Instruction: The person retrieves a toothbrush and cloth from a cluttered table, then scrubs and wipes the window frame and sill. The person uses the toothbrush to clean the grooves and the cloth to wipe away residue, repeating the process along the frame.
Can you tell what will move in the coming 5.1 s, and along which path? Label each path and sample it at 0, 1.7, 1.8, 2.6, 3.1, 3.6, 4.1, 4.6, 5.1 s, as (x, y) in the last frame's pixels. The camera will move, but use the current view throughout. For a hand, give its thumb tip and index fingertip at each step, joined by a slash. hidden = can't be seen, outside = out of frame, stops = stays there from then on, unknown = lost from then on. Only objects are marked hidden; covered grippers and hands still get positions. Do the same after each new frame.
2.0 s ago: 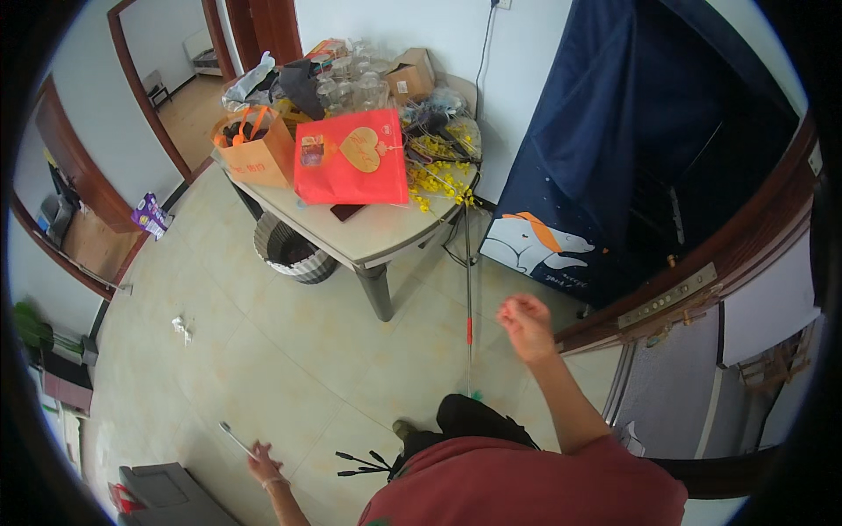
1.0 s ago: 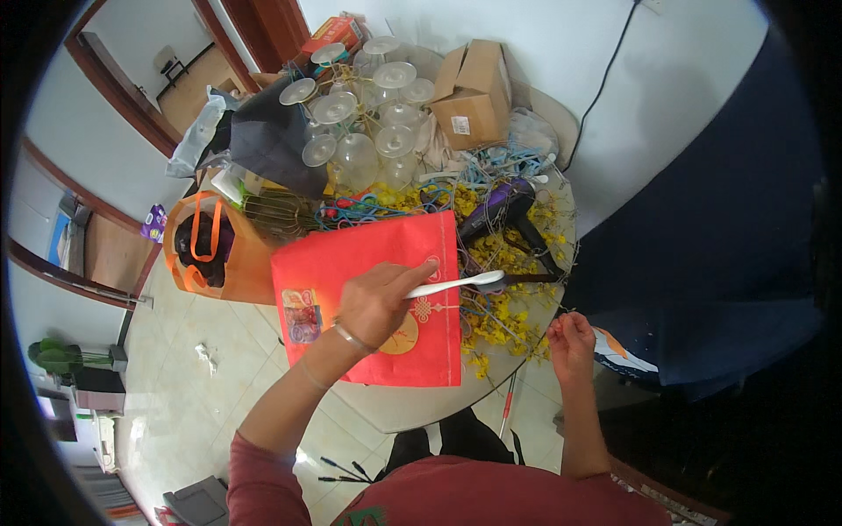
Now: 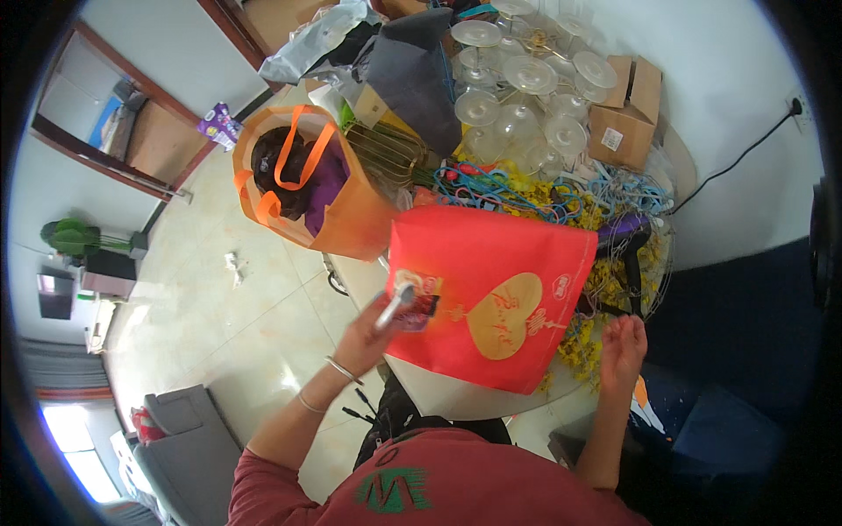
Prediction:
white toothbrush: (393, 306) (195, 338) (191, 342) (160, 259) (168, 160) (253, 86) (359, 82) outside outside
red gift bag with gold heart: (487, 297) (505, 309) stops
beige patterned cloth: hidden hidden hidden (328, 39) (328, 39) (328, 39) (356, 45) (339, 15) (340, 40)
left hand: (395, 326)/(401, 302) (217, 339)/(226, 337) (212, 342)/(222, 340) (172, 261)/(180, 260) (179, 163)/(188, 165) (247, 99)/(256, 96) (343, 84)/(354, 77) (308, 13)/(318, 6) (298, 1)/outside
right hand: (631, 321)/(630, 319) (538, 284)/(537, 278) (539, 286)/(538, 281) (268, 268)/(269, 264) (240, 183)/(243, 178) (262, 150)/(267, 148) (271, 148)/(274, 149) (283, 131)/(288, 131) (299, 118)/(302, 117)

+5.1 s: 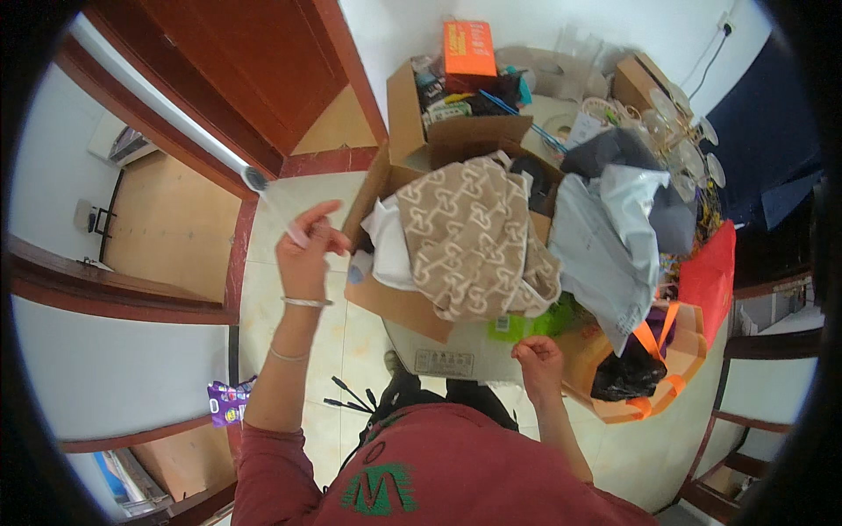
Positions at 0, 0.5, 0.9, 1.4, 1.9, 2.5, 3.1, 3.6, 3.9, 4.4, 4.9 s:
white toothbrush: (278, 210) (321, 176) (336, 153) (440, 225) (441, 144) (467, 216) (485, 268) (469, 272) (460, 249) (412, 129) (356, 67)
beige patterned cloth: (474, 239) (474, 239) (474, 239) (474, 239) (485, 238) (528, 256) (524, 282) stops
white plastic mailer bag: (389, 245) (389, 245) (389, 245) (409, 254) (417, 210) (461, 177) (500, 175) (510, 185) stops
white sock with red spots: hidden hidden hidden hidden hidden (414, 266) (470, 270) (459, 315) (458, 313) (436, 175) (446, 234)
left hand: (330, 223)/(337, 208) (340, 197)/(342, 195) (346, 179)/(352, 174) (402, 236)/(407, 211) (413, 177)/(412, 177) (478, 99)/(474, 99) (452, 289)/(467, 277) (448, 296)/(456, 280) (444, 279)/(447, 273) (411, 171)/(405, 171) (357, 94)/(362, 89)
right hand: (516, 349)/(521, 345) (468, 330)/(475, 326) (402, 236)/(406, 235) (465, 254)/(468, 251) (422, 281)/(428, 277) (429, 234)/(438, 226) (531, 195)/(538, 193) (543, 199)/(550, 197) (544, 200)/(551, 200) (552, 203)/(559, 200) (556, 221)/(564, 219)

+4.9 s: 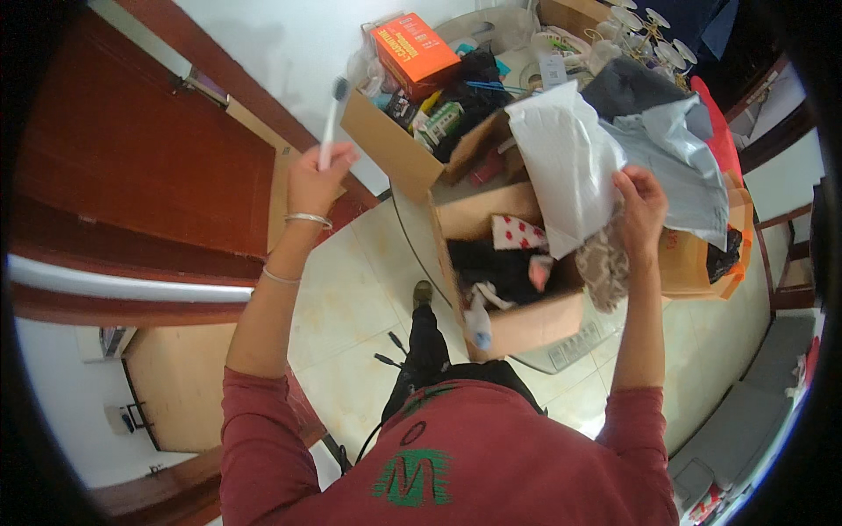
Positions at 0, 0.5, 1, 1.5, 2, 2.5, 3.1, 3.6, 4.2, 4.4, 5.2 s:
white toothbrush: (331, 125) (447, 115) (448, 118) (469, 121) (495, 125) (466, 124) (443, 124) (429, 109) (427, 95) (398, 52) (410, 26)
white plastic mailer bag: (566, 164) (506, 207) stops
white cloth with pink cartoon print: hidden hidden hidden hidden hidden hidden hidden hidden (449, 140) (432, 83) (467, 83)
left hand: (353, 156)/(353, 147) (428, 137)/(421, 129) (428, 134)/(426, 135) (456, 131)/(452, 132) (477, 136)/(478, 129) (443, 130)/(449, 119) (449, 137)/(450, 141) (449, 129)/(451, 135) (449, 134)/(448, 129) (412, 88)/(420, 90) (435, 48)/(453, 36)
right hand: (621, 177)/(623, 171) (641, 238)/(646, 235) (627, 264)/(635, 263) (588, 229)/(596, 225) (590, 225)/(597, 225) (526, 201)/(530, 208) (562, 193)/(566, 195) (562, 189)/(568, 188) (561, 183)/(566, 182) (558, 180)/(563, 178) (539, 129)/(546, 128)

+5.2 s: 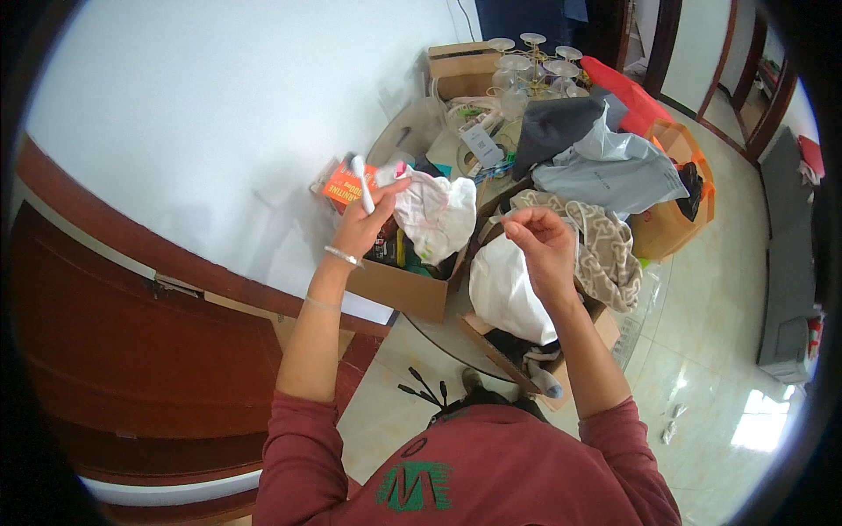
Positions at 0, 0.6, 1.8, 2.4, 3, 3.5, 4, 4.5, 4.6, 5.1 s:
white toothbrush: (364, 185) (315, 158) (160, 491) outside outside outside outside outside outside outside
white cloth with pink cartoon print: (434, 213) (380, 233) (275, 497) outside outside outside outside outside outside outside
left hand: (395, 197)/(402, 177) (375, 193)/(355, 182) (214, 502)/(203, 490) outside outside outside outside outside outside outside
right hand: (510, 225)/(515, 220) (447, 238)/(452, 226) (354, 338)/(350, 332) outside outside outside outside outside outside outside

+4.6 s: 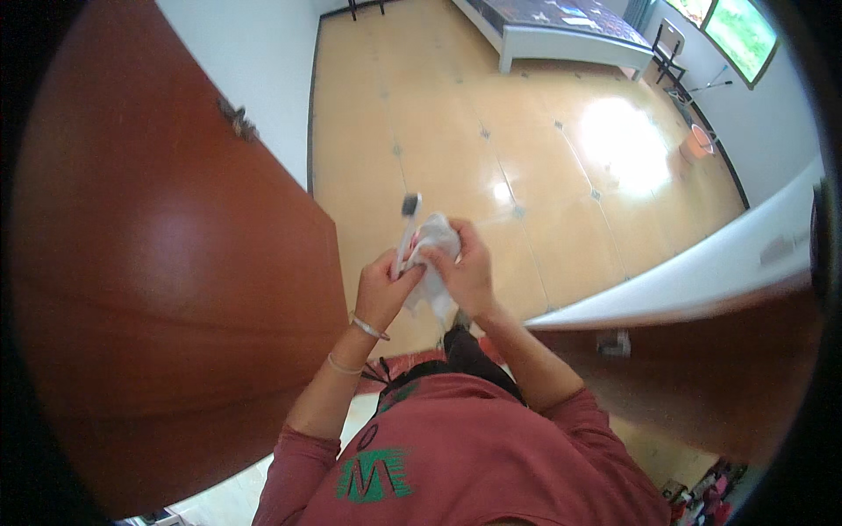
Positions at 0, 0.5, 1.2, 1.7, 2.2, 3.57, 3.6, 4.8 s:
white toothbrush: (405, 237) (446, 100) (579, 36) (608, 27) (644, 24) (656, 11) (657, 12) outside
white cloth with pink cartoon print: (432, 260) (454, 115) (588, 48) (614, 33) (646, 26) (700, 61) (700, 60) (671, 22)
left hand: (418, 269)/(415, 256) (446, 114)/(449, 99) (585, 45)/(588, 45) (610, 32)/(611, 32) (644, 25)/(647, 28) (658, 13)/(659, 17) (659, 14)/(660, 18) outside
right hand: (425, 252)/(435, 231) (454, 94)/(449, 93) (594, 40)/(598, 48) (614, 29)/(618, 28) (648, 29)/(651, 24) (705, 61)/(708, 63) (705, 60)/(707, 62) (678, 23)/(680, 24)

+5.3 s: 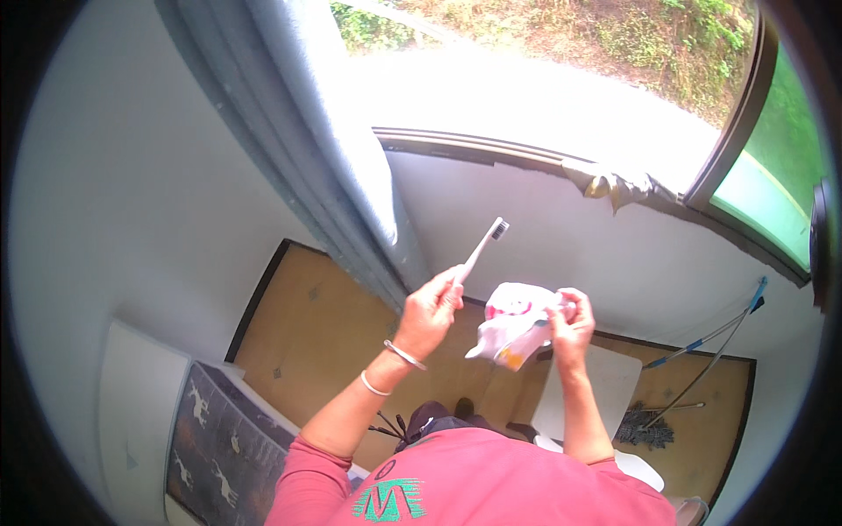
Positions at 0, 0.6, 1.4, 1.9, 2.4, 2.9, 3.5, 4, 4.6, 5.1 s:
white toothbrush: (476, 255) (520, 127) (567, 122) (550, 121) (554, 120) (560, 121) (599, 148) (601, 145) (592, 129) (608, 140)
white cloth with pink cartoon print: (517, 323) (639, 198) (652, 188) (650, 190) (651, 191) (656, 203) (641, 199) (672, 255) (678, 343) (647, 382)
grey rag with yellow trim: (609, 184) (609, 184) (609, 184) (609, 184) (609, 184) (609, 184) (629, 196) (651, 225) (665, 293) (617, 361)
left hand: (461, 287)/(463, 268) (491, 137)/(501, 125) (542, 126)/(555, 115) (525, 123)/(538, 114) (526, 123)/(537, 115) (534, 124)/(546, 116) (582, 148)/(590, 144) (584, 146)/(593, 141) (572, 130)/(580, 124) (587, 139)/(592, 134)
right hand: (553, 309)/(563, 293) (638, 182)/(644, 172) (666, 168)/(671, 164) (662, 173)/(671, 169) (664, 167)/(668, 162) (679, 181)/(684, 175) (642, 191)/(653, 184) (703, 234)/(691, 242) (716, 335)/(699, 339) (668, 395)/(664, 389)

